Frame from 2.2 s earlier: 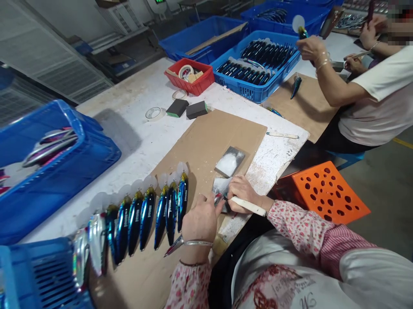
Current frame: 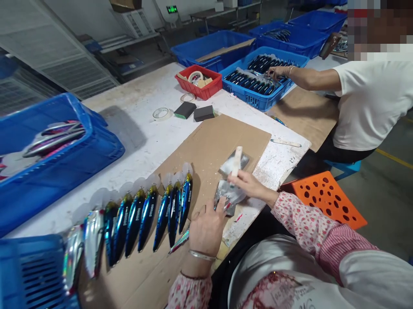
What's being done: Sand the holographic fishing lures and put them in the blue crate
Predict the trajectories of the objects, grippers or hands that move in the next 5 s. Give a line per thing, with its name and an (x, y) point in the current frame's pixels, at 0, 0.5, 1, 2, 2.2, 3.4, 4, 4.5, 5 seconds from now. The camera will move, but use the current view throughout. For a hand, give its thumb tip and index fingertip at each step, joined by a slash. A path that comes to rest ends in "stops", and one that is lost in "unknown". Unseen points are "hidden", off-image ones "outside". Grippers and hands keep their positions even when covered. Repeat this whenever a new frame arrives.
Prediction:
blue and silver holographic lure: (197, 227) (197, 226) (197, 224) (200, 226) (196, 221) (206, 222) (205, 224) (209, 225) (212, 240)
white-handled scraping knife: (236, 165) (247, 164) (259, 162) stops
worn gray sanding sponge: (232, 165) (233, 164) (238, 175) (238, 176) (226, 186) (235, 177) (232, 185) (228, 184) (236, 168)
left hand: (223, 211)/(223, 198) (219, 209)/(217, 202) (223, 209)/(220, 200) (223, 209)/(219, 201) (222, 207)/(218, 203) (221, 204)/(218, 198) (221, 205)/(218, 198) (223, 207)/(218, 201) (212, 211)/(215, 207)
right hand: (228, 176)/(230, 181) (251, 169)/(243, 160) (243, 187)/(231, 174) (235, 193)/(228, 178) (236, 195)/(228, 180) (231, 191)/(230, 177) (228, 194)/(228, 178) (223, 194)/(224, 178) (234, 172)/(233, 162)

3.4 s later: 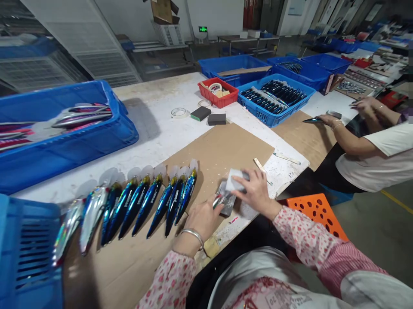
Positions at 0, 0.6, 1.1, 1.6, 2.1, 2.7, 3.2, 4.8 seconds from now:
blue and silver holographic lure: (203, 218) (202, 220) (205, 222) (206, 235) (203, 227) (201, 227) (211, 227) outside
worn gray sanding sponge: (237, 181) (233, 188) (229, 186) (240, 172) (237, 183) (233, 185) (236, 179) hidden
left hand: (220, 204)/(217, 198) (220, 204)/(217, 198) (222, 207)/(217, 201) (212, 207)/(213, 205) (215, 223)/(214, 213) (212, 220)/(208, 217) (220, 216)/(213, 212) outside
right hand: (231, 192)/(233, 179) (229, 194)/(231, 180) (224, 194)/(227, 179) (238, 175)/(238, 166) (234, 194)/(232, 180) (226, 202)/(222, 187) (234, 187)/(233, 174) unknown

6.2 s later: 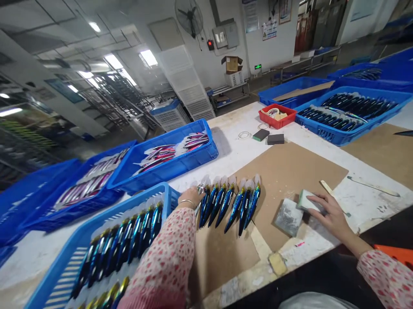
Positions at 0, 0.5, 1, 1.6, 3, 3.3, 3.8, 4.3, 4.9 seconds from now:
blue and silver holographic lure: (199, 197) (204, 209) (269, 244) (273, 233) (273, 224) (260, 225) (259, 224) stops
white-handled scraping knife: (330, 191) (330, 191) (330, 191) (330, 191) (330, 191) (330, 191) (318, 228) (315, 233) (314, 234)
worn gray sanding sponge: (310, 203) (314, 202) (316, 200) (316, 199) stops
left hand: (205, 192)/(199, 191) (212, 203)/(205, 198) (271, 223)/(278, 228) (284, 222)/(281, 219) (285, 222)/(284, 213) (283, 216)/(279, 212) stops
right hand: (310, 208)/(308, 198) (307, 207)/(305, 196) (306, 205)/(305, 195) (305, 206)/(305, 194) (317, 189)/(316, 184) (338, 200)/(337, 193) (300, 219)/(297, 215) (296, 220)/(300, 223) (295, 220)/(300, 223)

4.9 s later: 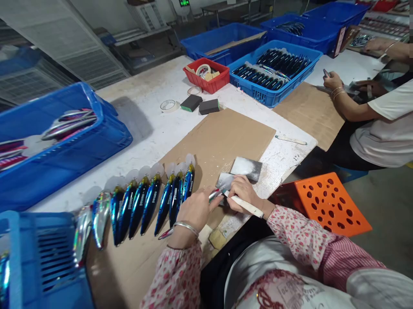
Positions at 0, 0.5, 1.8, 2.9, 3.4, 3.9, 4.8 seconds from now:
blue and silver holographic lure: (190, 215) (191, 216) (193, 221) (195, 223) (195, 223) (193, 221) (192, 217)
white-handled scraping knife: (245, 205) (247, 204) (247, 206) (257, 191) (242, 170) (236, 171) (223, 170)
left hand: (220, 196)/(216, 193) (220, 196)/(215, 194) (222, 197)/(215, 195) (221, 202)/(217, 194) (214, 209)/(217, 194) (211, 207)/(217, 193) (210, 206)/(218, 193)
right hand: (229, 197)/(233, 200) (230, 198)/(234, 200) (231, 198)/(235, 200) (237, 189)/(241, 190) (230, 180)/(234, 185) (228, 184)/(230, 187) (220, 183)/(225, 187)

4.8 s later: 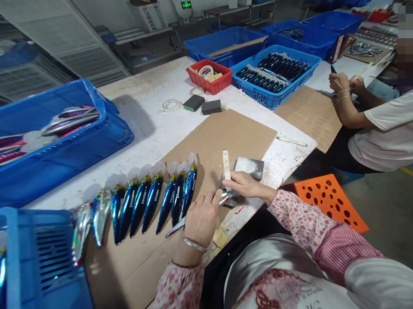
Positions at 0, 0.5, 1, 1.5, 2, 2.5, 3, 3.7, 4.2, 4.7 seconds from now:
blue and silver holographic lure: (194, 215) (194, 215) (194, 215) (193, 216) (194, 215) (193, 215) (194, 216) (210, 226) (211, 233) (212, 224)
white-handled scraping knife: (226, 169) (225, 168) (227, 166) (224, 168) (224, 168) (224, 168) (232, 164) (259, 165) (256, 167) (256, 169)
left hand: (212, 204)/(220, 192) (212, 204)/(220, 191) (212, 204)/(219, 191) (212, 204)/(219, 191) (211, 205)/(218, 191) (211, 205)/(219, 191) (213, 206)/(219, 192) (223, 220)/(220, 210) (216, 212)/(221, 205) (222, 216)/(225, 213)
right hand: (222, 182)/(227, 186) (221, 181)/(224, 183) (222, 179)/(225, 182) (220, 181)/(223, 183) (220, 180)/(224, 181) (220, 181)/(224, 184) (226, 174)/(227, 177) (247, 170)/(245, 172) (246, 172)/(243, 173) (245, 175)/(243, 177)

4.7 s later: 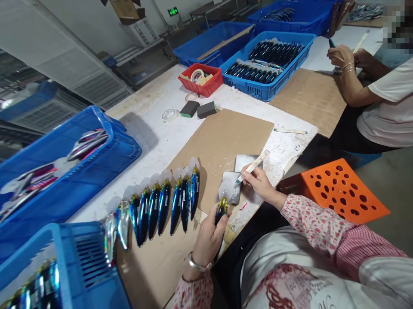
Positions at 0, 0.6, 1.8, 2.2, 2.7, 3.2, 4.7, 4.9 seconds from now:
blue and silver holographic lure: (217, 221) (219, 218) (225, 214) (225, 213) stops
white-handled scraping knife: (254, 165) (249, 188) (270, 149) stops
worn gray sanding sponge: (248, 164) (248, 164) (244, 162) (238, 180) (237, 177) (239, 190) (236, 187) (234, 176)
left hand: (226, 213)/(229, 210) (224, 209)/(220, 200) (229, 204)/(224, 202) (231, 204)/(227, 203) stops
right hand: (243, 172)/(242, 174) (235, 193)/(238, 193) (249, 173)/(242, 160) (240, 194)/(233, 181) (238, 192)/(233, 182) (239, 195)/(233, 185) (231, 185)/(232, 182) (231, 186)/(231, 183)

